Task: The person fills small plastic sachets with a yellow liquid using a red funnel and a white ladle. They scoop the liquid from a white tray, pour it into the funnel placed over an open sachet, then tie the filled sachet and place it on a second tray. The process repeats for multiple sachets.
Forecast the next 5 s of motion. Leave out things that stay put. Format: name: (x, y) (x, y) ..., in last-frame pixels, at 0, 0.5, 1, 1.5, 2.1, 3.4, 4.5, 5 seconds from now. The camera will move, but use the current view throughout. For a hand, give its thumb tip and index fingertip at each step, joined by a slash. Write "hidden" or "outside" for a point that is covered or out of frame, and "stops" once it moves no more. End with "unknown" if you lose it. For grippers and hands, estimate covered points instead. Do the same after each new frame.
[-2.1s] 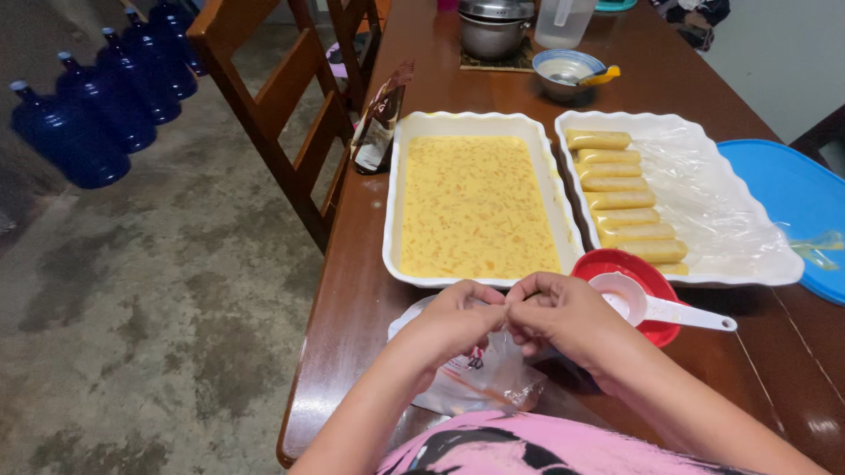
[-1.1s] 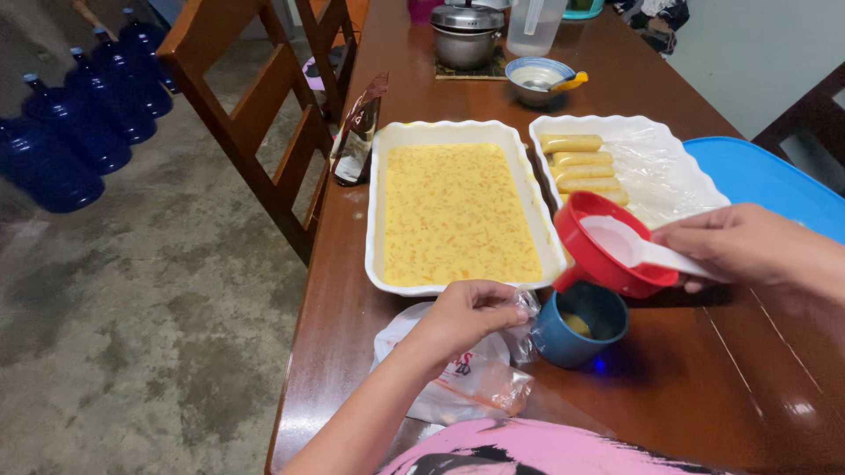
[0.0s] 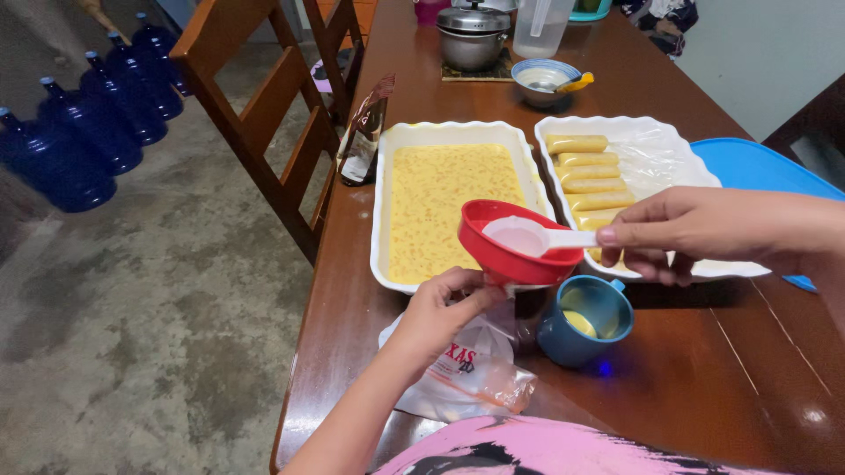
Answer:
red plastic funnel: (519, 245) (514, 274) (469, 245) (448, 237) (456, 249) (472, 260) (417, 234) (366, 228)
white plastic ladle: (544, 239) (508, 183) hidden hidden (486, 185) hidden (503, 260) (443, 255)
small clear plastic sachet: (511, 317) (508, 345) (485, 314) (459, 307) (466, 317) (478, 331) (436, 307) (432, 303)
left hand: (495, 299)/(503, 291) (488, 328)/(495, 311) (468, 302)/(473, 289) (447, 296)/(449, 276) (455, 309)/(458, 294) (461, 318)/(467, 302) (429, 286)/(426, 273) (390, 273)/(373, 254)
right hand: (600, 222)/(610, 255) (522, 179)/(538, 179) (539, 238)/(532, 233) (511, 248)/(513, 244) (504, 195)/(512, 192) (506, 223)/(511, 219) (523, 250)/(524, 256) (483, 251)/(477, 265)

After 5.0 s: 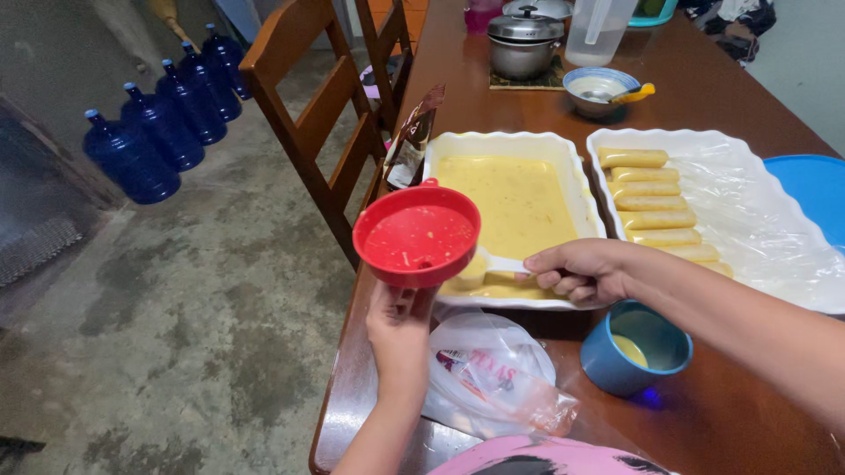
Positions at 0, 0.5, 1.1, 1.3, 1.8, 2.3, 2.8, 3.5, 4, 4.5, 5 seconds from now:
red plastic funnel: (417, 236) (443, 238) (440, 239) (441, 239) (423, 235) (493, 246) (544, 219) (554, 214) (567, 202) (590, 226) (603, 214)
white plastic ladle: (490, 265) (562, 210) (552, 254) (539, 268) (491, 259) (569, 191) (612, 169) (722, 201) (660, 235) (617, 243) (647, 228)
small clear plastic sachet: (478, 315) (474, 311) hidden hidden hidden (502, 320) (576, 333) (529, 303) (530, 307) (538, 317) (542, 305)
left hand: (437, 282)/(421, 261) (454, 283)/(439, 262) (452, 284)/(439, 261) (454, 286)/(442, 265) (442, 281)/(426, 261) (487, 295)/(479, 290) (533, 271)/(520, 268) (544, 268)/(533, 261) (548, 262)/(540, 252) (558, 282)/(546, 261) (568, 278)/(557, 262)
right hand: (531, 264)/(524, 278) (587, 213)/(590, 209) (572, 251)/(573, 252) (557, 266)/(556, 264) (531, 257)/(522, 270) (610, 192)/(600, 210) (665, 167)/(655, 192) (722, 188)/(716, 173) (694, 217)/(671, 184) (649, 142)/(623, 173) (636, 174)/(621, 191)

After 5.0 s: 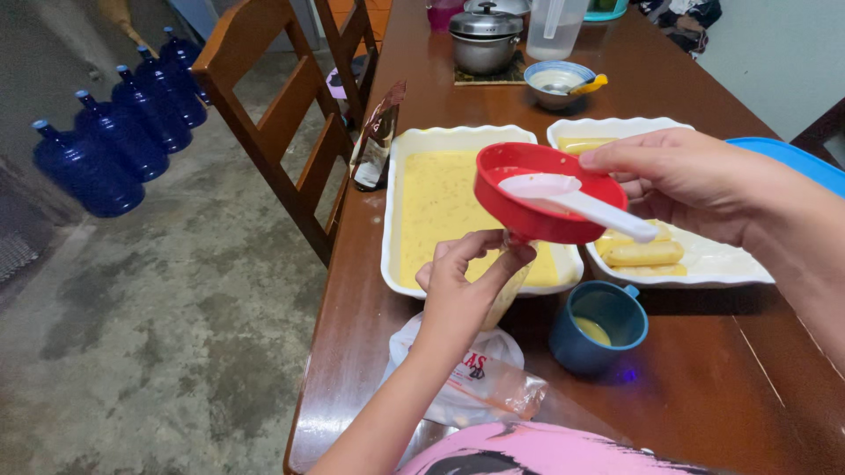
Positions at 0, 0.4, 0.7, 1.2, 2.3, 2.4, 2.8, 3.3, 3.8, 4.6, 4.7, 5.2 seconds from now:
red plastic funnel: (548, 195) (586, 191) (629, 181) (628, 310) stops
white plastic ladle: (570, 199) (615, 204) (655, 194) (639, 320) stops
small clear plastic sachet: (506, 290) (523, 287) (529, 285) (523, 281) (549, 225) (555, 220) (548, 230) (506, 202) (498, 246) (503, 248) (495, 254) (466, 299)
left hand: (528, 262)/(518, 248) (545, 250)/(540, 248) (550, 249)/(545, 255) (536, 256)/(529, 252) (554, 172)/(576, 203) (556, 172)/(569, 209) (549, 145)/(565, 191) (458, 160)/(464, 175) (463, 176)/(483, 188) (460, 211)/(481, 204) (474, 222)/(493, 220) (506, 238)/(512, 259)
right hand: (585, 159)/(574, 178) (625, 159)/(610, 170) (686, 166)/(669, 176) (647, 258)/(655, 249) (600, 33)/(577, 78) (602, 17)/(582, 65) (600, 15)/(572, 43) (553, 222)/(530, 224) (531, 262)/(496, 277) (528, 290)/(526, 272) (527, 337)/(501, 310) (538, 258)/(544, 251)

